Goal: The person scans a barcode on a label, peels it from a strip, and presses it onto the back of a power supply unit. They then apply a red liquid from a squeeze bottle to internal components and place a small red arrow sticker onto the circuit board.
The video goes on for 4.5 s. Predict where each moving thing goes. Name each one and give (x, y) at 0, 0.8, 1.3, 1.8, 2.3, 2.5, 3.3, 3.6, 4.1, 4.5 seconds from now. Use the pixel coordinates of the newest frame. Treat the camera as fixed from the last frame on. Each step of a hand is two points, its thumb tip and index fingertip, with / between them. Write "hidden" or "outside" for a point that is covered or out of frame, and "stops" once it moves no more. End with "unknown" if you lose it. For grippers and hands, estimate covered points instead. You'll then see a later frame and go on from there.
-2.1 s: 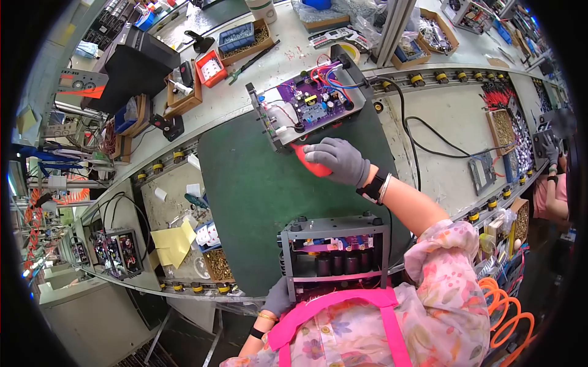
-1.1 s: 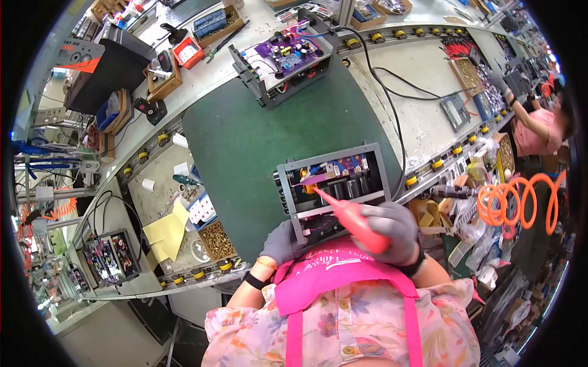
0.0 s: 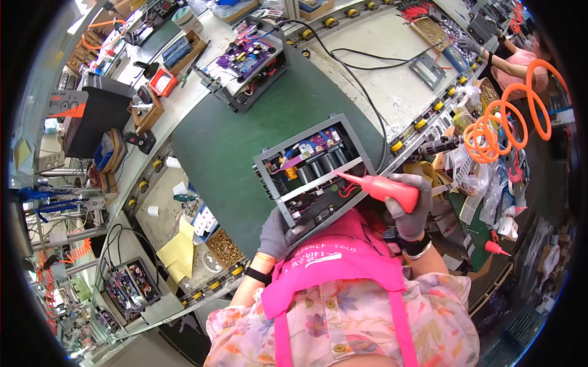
red squeeze bottle: (386, 191) (397, 187) (394, 189) (360, 215) (351, 214) (349, 215) (331, 229) (329, 226) (316, 179) (310, 169)
open power supply unit: (312, 174) (312, 176) (312, 174) (314, 174) (314, 174) (315, 174) (315, 172) (315, 169) (300, 136) (299, 134)
left hand: (305, 227)/(286, 204) (307, 227)/(286, 204) (308, 227)/(287, 203) (306, 227)/(287, 205) (306, 226)/(285, 204) (305, 227)/(286, 205) (306, 227)/(287, 204) (302, 223)/(287, 201) (250, 165)/(260, 163) (250, 163)/(259, 161)
right hand: (383, 198)/(403, 180) (398, 192)/(412, 178) (394, 193)/(407, 178) (359, 219)/(369, 205) (351, 221)/(355, 209) (350, 221)/(354, 208) (331, 233)/(335, 219) (339, 234)/(338, 229) (317, 189)/(326, 171) (307, 176)/(313, 156)

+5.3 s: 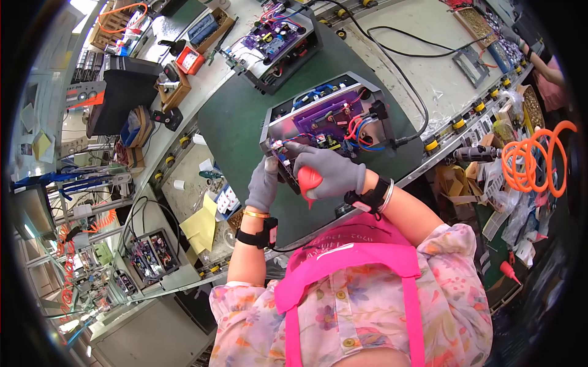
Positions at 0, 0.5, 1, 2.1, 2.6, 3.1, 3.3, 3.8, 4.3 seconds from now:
red squeeze bottle: (309, 181) (335, 149) (292, 121) (322, 173) (316, 173) (419, 202) (452, 217) (486, 225) hidden
open power supply unit: (326, 124) (314, 104) (310, 101) stops
left hand: (271, 157)/(282, 151) (253, 114)/(274, 124) (246, 125)/(271, 138) (247, 181)/(266, 186) (225, 207)/(243, 208) (224, 199)/(219, 204) (229, 193)/(220, 198) (234, 201)/(230, 198) (225, 203)/(222, 200)
right hand: (310, 191)/(300, 169) (334, 161)/(330, 131) (290, 127)/(292, 104) (328, 181)/(324, 169) (319, 178)/(316, 167) (414, 207)/(436, 191) (452, 216)/(469, 211) (494, 215)/(494, 215) (495, 216)/(497, 216)

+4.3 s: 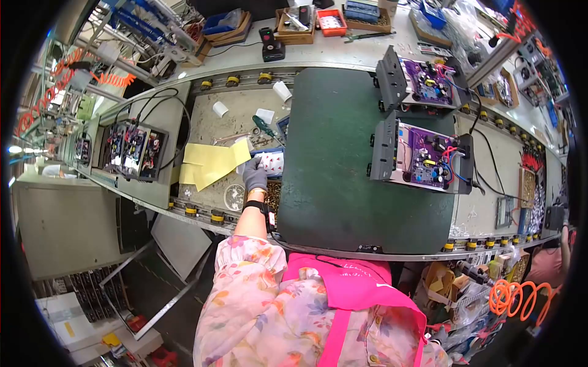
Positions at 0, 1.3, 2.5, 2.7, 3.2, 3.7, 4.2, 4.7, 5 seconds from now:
white sheet of red arrow stickers: (270, 162) (395, 227) (446, 201) (440, 207) (433, 223) (435, 214) (427, 191) (373, 178) (368, 178)
small red arrow sticker: hidden hidden hidden hidden hidden (452, 203) (448, 155) (443, 129) (441, 143)
left hand: (260, 163)/(259, 158) (391, 242)/(402, 194) (443, 211)/(443, 205) (432, 213)/(433, 206) (428, 228)/(429, 217) (428, 222)/(428, 211) (421, 200)/(423, 192) (362, 174)/(365, 177) (355, 175)/(360, 179)
right hand: (444, 324)/(444, 326) (406, 228)/(409, 197) (460, 215)/(463, 206) (459, 221)/(466, 211) (448, 235)/(469, 200) (445, 224)/(461, 203) (446, 207)/(449, 202) (442, 140)/(446, 127) (459, 127)/(463, 109)

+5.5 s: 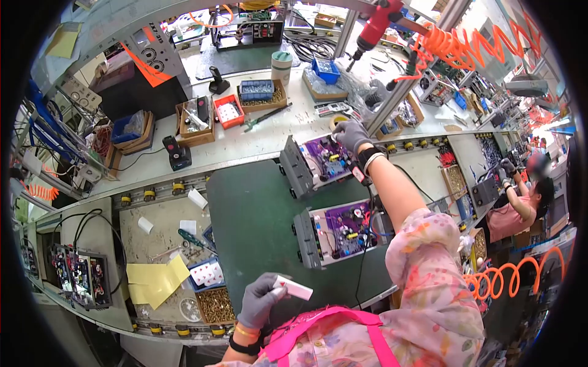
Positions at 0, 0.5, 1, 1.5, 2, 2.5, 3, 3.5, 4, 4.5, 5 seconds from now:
white sheet of red arrow stickers: (293, 288) (289, 283) (283, 285) (290, 292) (338, 330) (353, 346) (357, 324) (355, 320) (370, 321) (368, 333) (380, 338)
small red arrow sticker: hidden hidden hidden hidden hidden (347, 336) (368, 289) (355, 250) hidden hidden hidden
left hand: (282, 290)/(287, 289) (280, 287)/(284, 286) (276, 288)/(280, 286) (280, 293)/(284, 291) (332, 327)/(334, 319) (342, 341)/(345, 334) (348, 325)/(341, 319) (338, 319)/(337, 317) (347, 319)/(346, 317) (351, 326)/(349, 323) (362, 335)/(357, 335)
right hand: (336, 137)/(337, 133) (333, 132)/(336, 129) (333, 135)/(336, 130) (351, 138)/(349, 131) (338, 325)/(341, 316) (350, 340)/(351, 333) (368, 293)/(369, 292) (355, 250)/(358, 249) (365, 311)/(366, 300) (363, 322)/(360, 315) (386, 309)/(388, 305)

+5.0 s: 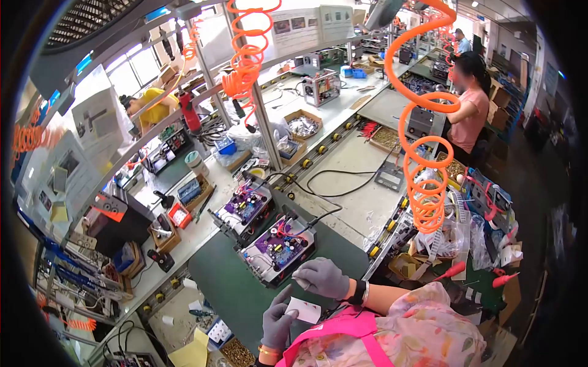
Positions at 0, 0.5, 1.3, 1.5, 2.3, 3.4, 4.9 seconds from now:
open power supply unit: (278, 250) (278, 250) (278, 250) (278, 250) (278, 250) (278, 250) (268, 291)
open power supply unit: (244, 210) (244, 210) (244, 210) (244, 210) (244, 210) (245, 208) (292, 254)
white sheet of red arrow stickers: (304, 310) (301, 308) (287, 294) (278, 295) (266, 286) (207, 323) hidden
small red arrow sticker: (295, 277) (295, 281) (296, 187) (287, 201) (267, 213) hidden hidden
left hand: (295, 314)/(296, 316) (302, 311)/(303, 306) (285, 306)/(285, 305) (274, 310)/(276, 310) (266, 305)/(267, 305) (247, 315)/(229, 311) (288, 325)/(274, 320)
right hand: (299, 284)/(297, 280) (299, 282)/(298, 282) (296, 190)/(298, 191) (286, 202)/(290, 200) (268, 212)/(270, 212) (265, 184)/(262, 176) (309, 284)/(310, 283)

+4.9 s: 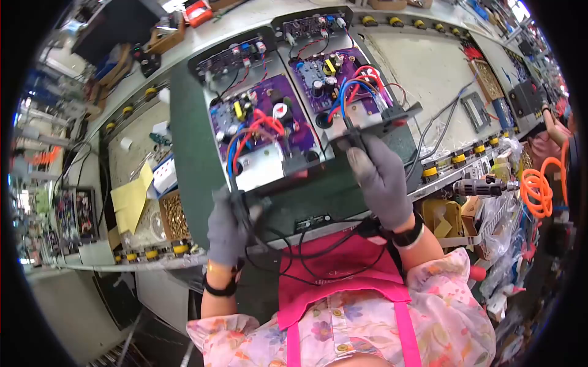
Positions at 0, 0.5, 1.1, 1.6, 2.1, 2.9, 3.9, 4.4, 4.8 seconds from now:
open power supply unit: (257, 128) (265, 158) (266, 154) (260, 152) stops
open power supply unit: (342, 81) (356, 101) (351, 104) stops
strip of barcode labels: hidden (491, 253) (491, 253) (491, 253) (503, 218) (532, 211) (264, 342) (287, 329) (320, 335)
left hand: (260, 210)/(241, 190) (274, 225)/(260, 216) (268, 225)/(257, 215) (265, 220)/(244, 201) (253, 251)/(241, 234) (285, 288)/(276, 272) (268, 361)/(292, 341) (303, 326)/(272, 314) (357, 319)/(329, 301)
right hand: (351, 152)/(351, 150) (377, 180)/(372, 183) (395, 235)/(407, 215) (476, 270)/(480, 262) (516, 193)/(523, 196) (546, 207)/(544, 205) (342, 335)/(306, 310) (356, 315)/(351, 306) (364, 321)/(365, 283)

